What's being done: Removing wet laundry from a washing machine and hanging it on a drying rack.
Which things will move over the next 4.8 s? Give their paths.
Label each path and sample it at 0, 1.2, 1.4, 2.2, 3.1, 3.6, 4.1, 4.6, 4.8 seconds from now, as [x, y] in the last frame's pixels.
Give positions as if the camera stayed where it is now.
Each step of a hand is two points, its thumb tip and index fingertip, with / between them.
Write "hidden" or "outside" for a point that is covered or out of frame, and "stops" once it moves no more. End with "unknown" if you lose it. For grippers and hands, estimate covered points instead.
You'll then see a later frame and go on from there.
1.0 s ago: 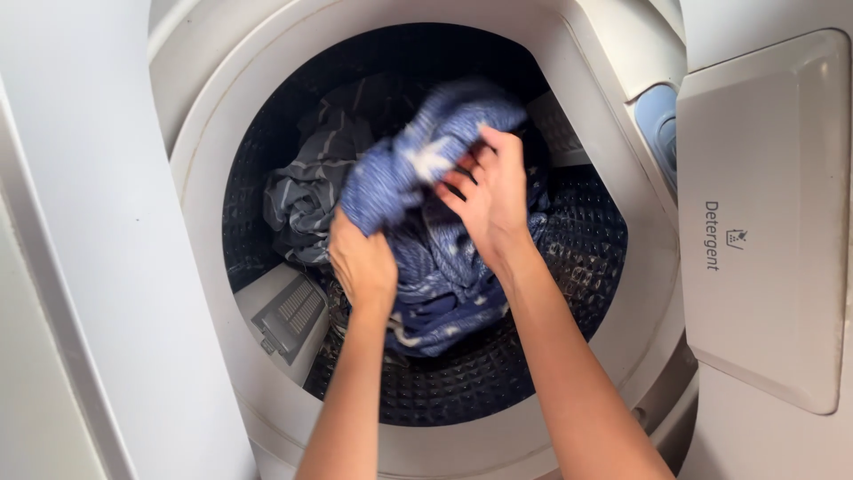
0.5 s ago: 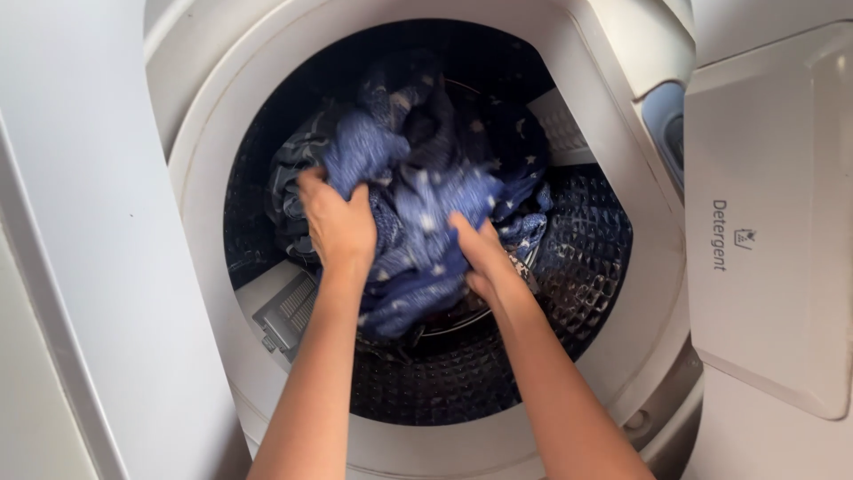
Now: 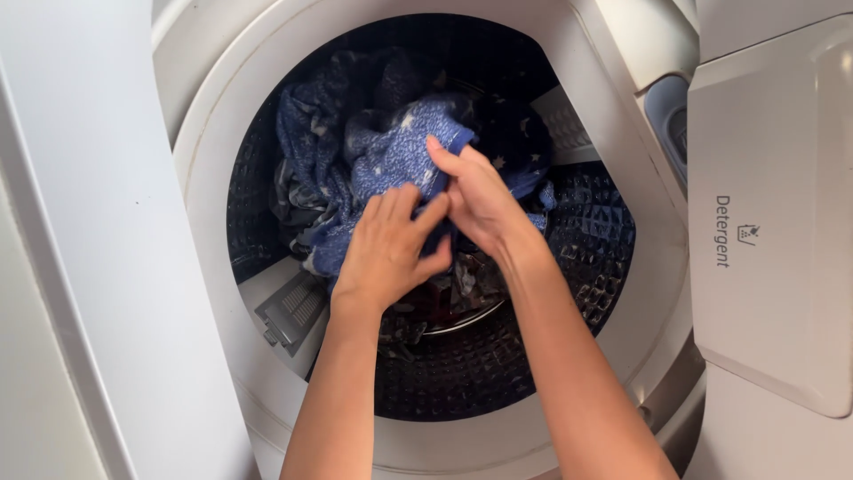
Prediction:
blue star-patterned blanket: [389, 163] [386, 165] [363, 148] stops
grey garment: hidden hidden hidden [418, 303] [440, 224] [434, 230] [468, 186] [458, 201] [454, 213]
green camouflage garment: hidden hidden hidden hidden [394, 231] [383, 205] [344, 207] [345, 223] [345, 223]
maroon garment: [433, 301] [433, 301] [433, 301] [437, 302] [503, 204] [646, 402] stops
left hand: [443, 240]/[440, 204] [404, 235]/[386, 191] [428, 273]/[421, 254] [412, 328]/[404, 269] [367, 212]/[373, 227] [344, 195]/[364, 199] [307, 211]/[303, 200] [433, 210]/[433, 211] [421, 200]/[403, 177]
right hand: [432, 139]/[418, 142] [456, 232]/[437, 220] [450, 250]/[443, 250] [428, 288]/[431, 296] [506, 171]/[504, 172] [435, 277]/[448, 239] [513, 102]/[492, 125] [488, 146]/[463, 154] [478, 177]/[473, 174]

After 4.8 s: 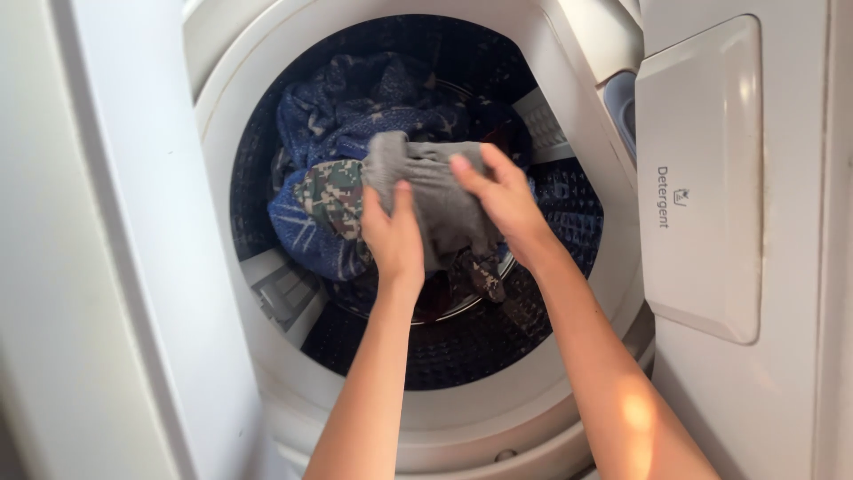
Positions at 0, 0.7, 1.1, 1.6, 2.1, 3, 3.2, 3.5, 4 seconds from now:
grey garment: [433, 193] [442, 209] [439, 212] [511, 210] [446, 231] [458, 175] [472, 138] [487, 100] [499, 73]
left hand: [402, 180]/[387, 162] [412, 182]/[400, 181] [424, 190]/[388, 168] [441, 238]/[437, 208] [343, 179]/[334, 173] [417, 166]/[386, 145] [490, 207]/[420, 146] [441, 183]/[399, 115] [353, 172]/[379, 173]
right hand: [454, 158]/[450, 158] [482, 205]/[511, 145] [477, 157]/[477, 185] [542, 95]/[517, 142] [514, 134]/[477, 174] [489, 146]/[471, 140] [489, 131]/[492, 147] [514, 85]/[504, 89] [605, 10]/outside

